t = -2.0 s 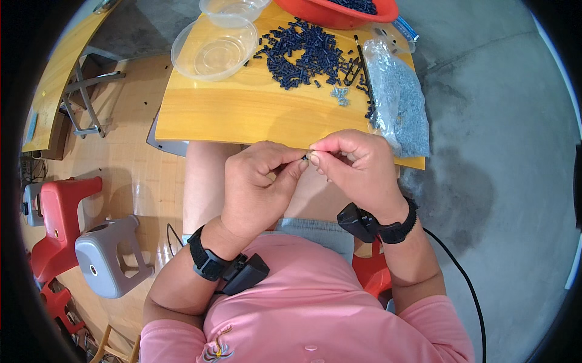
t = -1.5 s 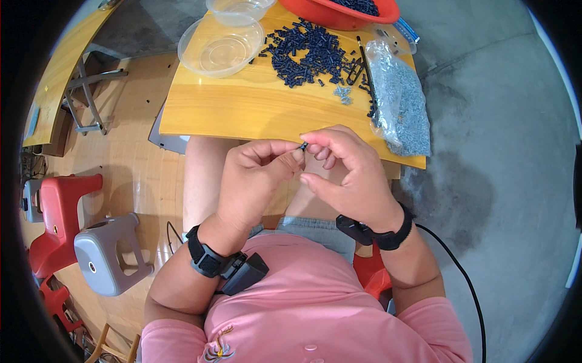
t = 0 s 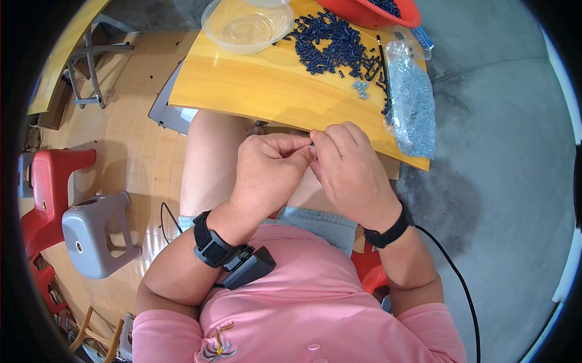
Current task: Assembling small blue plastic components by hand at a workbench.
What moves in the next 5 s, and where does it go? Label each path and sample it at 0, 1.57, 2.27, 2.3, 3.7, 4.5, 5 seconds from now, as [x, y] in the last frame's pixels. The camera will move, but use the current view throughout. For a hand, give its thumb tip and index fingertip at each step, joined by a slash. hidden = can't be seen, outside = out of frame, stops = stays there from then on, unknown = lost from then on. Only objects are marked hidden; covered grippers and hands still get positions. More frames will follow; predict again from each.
dark blue plastic connector: [312, 145] [325, 162] hidden hidden [328, 159] [325, 158] [325, 155]
left hand: [312, 149]/[317, 148] [319, 169]/[322, 168] [322, 184]/[327, 181] [324, 185]/[329, 183] [324, 168]/[331, 169] [320, 163]/[329, 167] [318, 161]/[328, 163]
right hand: [318, 161]/[319, 145] [325, 176]/[338, 168] [326, 188]/[342, 180] [327, 189]/[343, 181] [331, 181]/[339, 153] [327, 178]/[328, 145] [315, 179]/[316, 144]

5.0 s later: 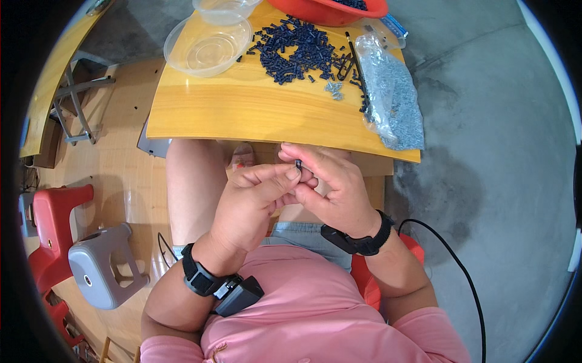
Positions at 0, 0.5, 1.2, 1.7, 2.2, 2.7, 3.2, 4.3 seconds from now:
dark blue plastic connector: [298, 165] [300, 174] [303, 182] [309, 172] [315, 164] [320, 156] hidden hidden
left hand: [292, 174]/[304, 173] [295, 179]/[307, 177] [298, 188]/[309, 183] [298, 205]/[311, 201] [290, 210]/[303, 209] [287, 169]/[298, 174] [277, 124]/[286, 129] unknown
right hand: [293, 191]/[287, 156] [297, 191]/[296, 162] [303, 198]/[317, 189] [306, 212]/[323, 201] [305, 215]/[319, 207] [317, 171]/[317, 145] [393, 62]/[388, 59] [331, 59]/[331, 55]

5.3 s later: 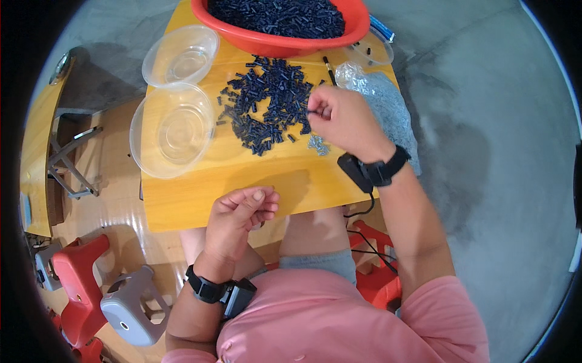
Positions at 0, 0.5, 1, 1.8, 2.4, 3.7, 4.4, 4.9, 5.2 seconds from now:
dark blue plastic connector: [310, 112] [284, 212] [290, 223] [295, 235] [290, 230] [294, 236] [279, 220] [275, 216] [276, 215]
left hand: [256, 194]/[267, 191] [272, 214]/[275, 209] [276, 226]/[284, 224] [254, 221]/[290, 231] [281, 237]/[285, 223] [287, 236]/[290, 229] [272, 222]/[279, 221] [268, 219]/[277, 217] [269, 219]/[277, 217]
right hand: [314, 118]/[317, 113] [290, 219]/[284, 209] [297, 226]/[293, 217] [304, 235]/[301, 228] [297, 240]/[300, 234] [297, 247]/[297, 239] [317, 169]/[316, 155] [317, 157]/[313, 147] [316, 164]/[310, 154]

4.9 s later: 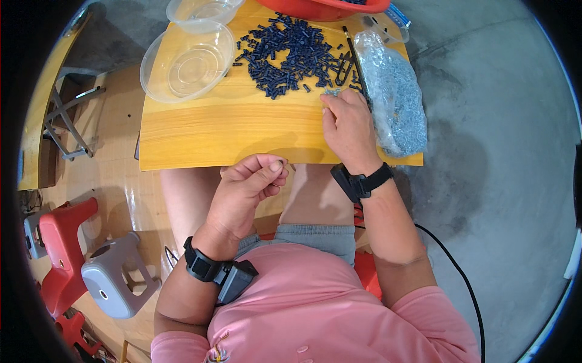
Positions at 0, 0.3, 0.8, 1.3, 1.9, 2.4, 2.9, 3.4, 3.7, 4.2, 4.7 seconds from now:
dark blue plastic connector: [281, 162] [282, 162] [284, 163] [284, 162] [281, 163] [281, 156] [287, 166] [287, 174] [296, 181] [309, 196] [299, 195]
tiny pale blue insert: hidden hidden [320, 105] [315, 102] [306, 128] [296, 157] [298, 171] [299, 185] [303, 185] [316, 192] [313, 200]
left hand: [273, 164]/[282, 165] [274, 164]/[282, 165] [277, 164]/[286, 166] [277, 164]/[284, 167] [273, 165]/[281, 166] [274, 161]/[279, 156] [283, 173]/[285, 168] [286, 184]/[286, 174] [290, 192]/[294, 181] [302, 207]/[305, 193] [295, 202]/[300, 187]
right hand: [328, 113]/[326, 102] [327, 119]/[322, 109] [327, 112]/[325, 109] [322, 109]/[323, 107] [320, 105]/[322, 107] [306, 160]/[310, 160] [301, 180]/[304, 176] [307, 192]/[304, 182] [307, 195]/[308, 187] [322, 196]/[321, 191] [319, 203]/[320, 196]

